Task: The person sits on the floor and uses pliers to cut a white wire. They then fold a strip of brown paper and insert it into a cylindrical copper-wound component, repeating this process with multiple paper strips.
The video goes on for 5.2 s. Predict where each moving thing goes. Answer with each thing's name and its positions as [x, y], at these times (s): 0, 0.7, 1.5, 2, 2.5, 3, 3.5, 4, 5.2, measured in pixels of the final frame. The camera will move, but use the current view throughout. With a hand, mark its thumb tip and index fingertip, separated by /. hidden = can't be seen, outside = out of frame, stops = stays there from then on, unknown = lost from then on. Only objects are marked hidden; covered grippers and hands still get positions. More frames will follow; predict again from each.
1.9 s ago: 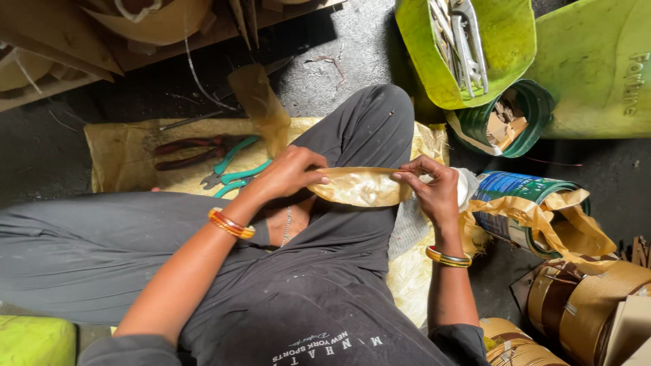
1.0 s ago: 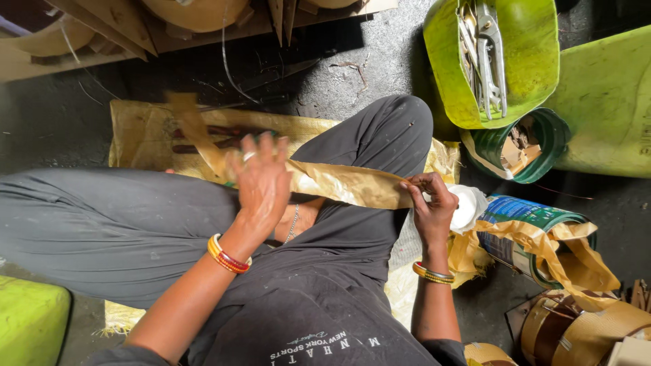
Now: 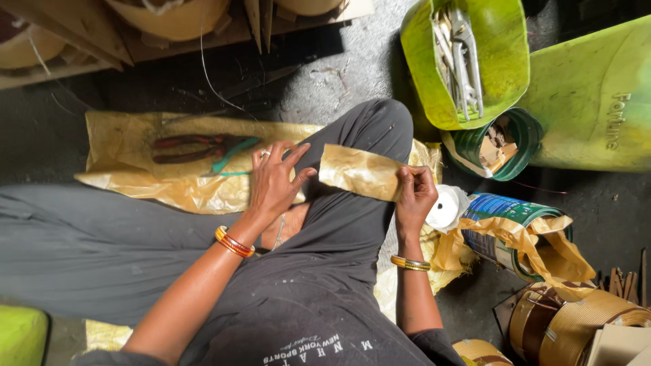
short folded brown paper strip: [361, 173] [357, 183] [367, 184] [370, 183] [379, 178] [278, 175] [111, 170] outside outside
small white plastic glue cup: hidden hidden hidden hidden hidden hidden outside outside [182, 115]
left hand: [315, 171]/[300, 150] [324, 164]/[339, 163] [341, 172]/[339, 168] [337, 172]/[349, 175] [348, 179]/[358, 177] [357, 191]/[365, 185] [101, 209]/[102, 195] outside outside
right hand: [403, 169]/[402, 175] [397, 193]/[395, 186] [396, 192]/[396, 191] [411, 201]/[402, 192] [413, 176]/[414, 167] [364, 151]/[374, 125] [293, 144]/[298, 116] outside [231, 146]/[213, 134]

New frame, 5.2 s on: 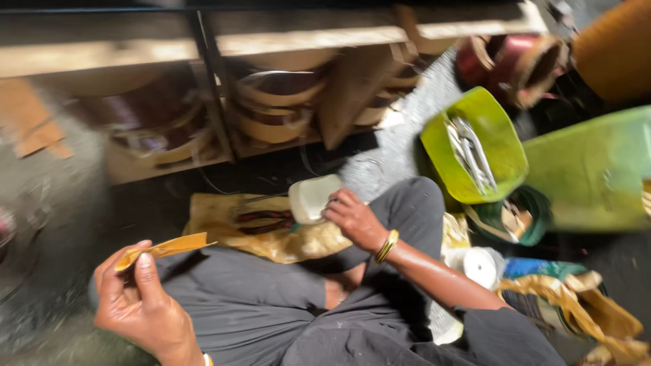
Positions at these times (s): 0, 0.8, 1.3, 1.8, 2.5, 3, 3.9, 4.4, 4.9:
short folded brown paper strip: [163, 249] [326, 233] [298, 249] [253, 221] [204, 192] [200, 182] [168, 148] [165, 145] [171, 148]
small white plastic glue cup: [314, 198] [393, 160] [401, 164] stops
left hand: [145, 253]/[147, 251] [319, 205]/[322, 196] [287, 208]/[290, 194] [235, 190]/[223, 172] [158, 160]/[152, 140] [138, 141]/[126, 125] [149, 144]/[139, 131] [165, 162]/[165, 145] [167, 146]/[154, 135]
right hand: [337, 221]/[326, 212] [394, 172]/[405, 145] [315, 207]/[304, 209] [246, 184]/[239, 183] [176, 157]/[169, 155] [180, 147]/[169, 139] [173, 145]/[168, 144] [185, 142]/[175, 147] [187, 153]/[174, 142]

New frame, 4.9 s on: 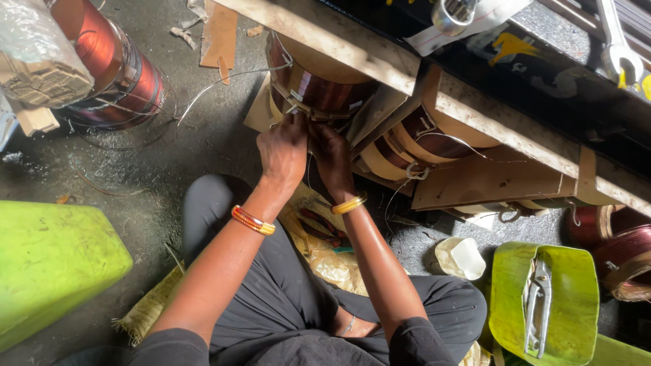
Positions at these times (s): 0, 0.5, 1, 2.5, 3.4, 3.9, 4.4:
short folded brown paper strip: [304, 132] [306, 137] [282, 102] [295, 155] [306, 119] [292, 136] [299, 134]
left hand: [300, 126]/[297, 113] [300, 139]/[298, 113] [289, 131]/[283, 119] [284, 129]/[293, 140] [290, 131]/[288, 126] [292, 142]/[286, 139] [287, 129]/[291, 127]
right hand: [309, 141]/[306, 127] [313, 147]/[313, 141] [317, 141]/[304, 130] [296, 136]/[290, 119] [297, 131]/[294, 117] [302, 134]/[294, 120] [308, 138]/[301, 126]

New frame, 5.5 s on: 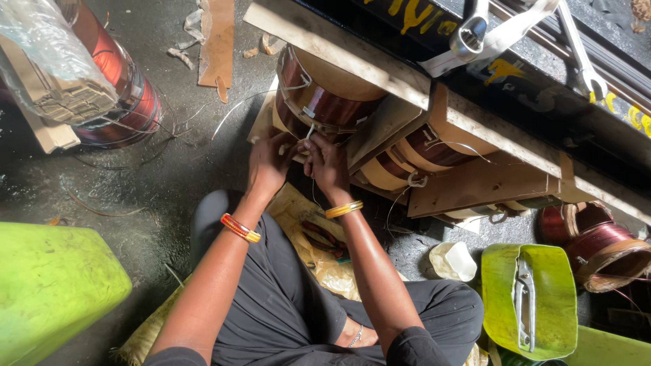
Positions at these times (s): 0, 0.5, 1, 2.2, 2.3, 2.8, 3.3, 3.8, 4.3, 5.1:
short folded brown paper strip: [302, 149] [304, 145] [308, 134] hidden hidden [290, 134] [301, 139] [312, 143] [302, 139] [312, 139]
left hand: [299, 147]/[292, 142] [296, 133]/[299, 134] [305, 136]/[300, 134] [291, 145]/[291, 143] [272, 128]/[270, 134] [278, 139]/[271, 145] [284, 140]/[284, 140] [310, 138]/[307, 142] [291, 125]/[303, 140] [313, 137]/[320, 137]
right hand: [306, 143]/[301, 149] [302, 147]/[305, 141] [309, 151]/[311, 139] [312, 193]/[315, 177] [353, 239]/[359, 222] [452, 267]/[465, 251] [464, 274]/[469, 258] [420, 247]/[430, 224] [296, 150]/[311, 134] [320, 135]/[321, 131]

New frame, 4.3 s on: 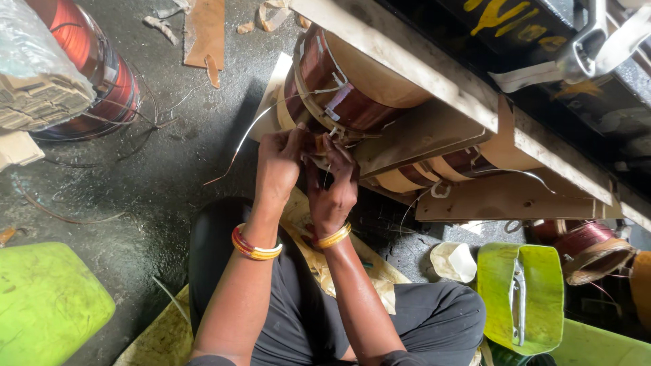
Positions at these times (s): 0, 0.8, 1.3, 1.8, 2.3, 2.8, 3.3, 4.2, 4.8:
long brown paper strip: [320, 274] [320, 274] [320, 274] [320, 274] [320, 274] [320, 274] [320, 274] [320, 274] [345, 289]
short folded brown paper strip: [316, 145] [326, 144] [332, 146] [332, 144] [326, 145] [334, 148] [327, 143] hidden hidden
left hand: [303, 128]/[315, 144] [329, 143]/[335, 141] [327, 145]/[326, 138] [329, 144]/[329, 135] [330, 152]/[327, 138] [331, 149]/[325, 144] [317, 131]/[323, 128] [321, 141]/[323, 131] [346, 227]/[335, 228]
right hand: [311, 158]/[332, 143] [336, 140]/[337, 135] [335, 171]/[339, 165] [326, 187]/[329, 165] [331, 170]/[337, 152] [328, 154]/[338, 145] [337, 143]/[336, 140] [363, 248]/[362, 234] [367, 287]/[385, 280]

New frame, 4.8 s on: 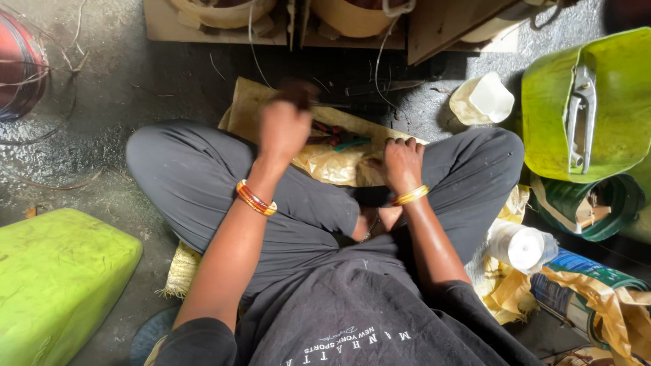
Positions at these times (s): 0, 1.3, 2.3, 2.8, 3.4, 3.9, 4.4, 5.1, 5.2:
long brown paper strip: [336, 166] [410, 173] [375, 145] stops
left hand: [307, 97]/[301, 103] [434, 174]/[438, 159] [447, 185]/[450, 180] [448, 185]/[445, 179] [450, 185]/[446, 180] [442, 183]/[452, 180] [439, 188]/[458, 190] [446, 199]/[449, 185] [444, 201]/[444, 190]
right hand: [367, 158]/[386, 146] [477, 191]/[472, 187] [489, 212]/[494, 205] [488, 216]/[493, 212] [480, 211]/[482, 204] [486, 213]/[487, 204] [501, 211]/[492, 206] [468, 159]/[504, 139] [466, 153]/[508, 129]

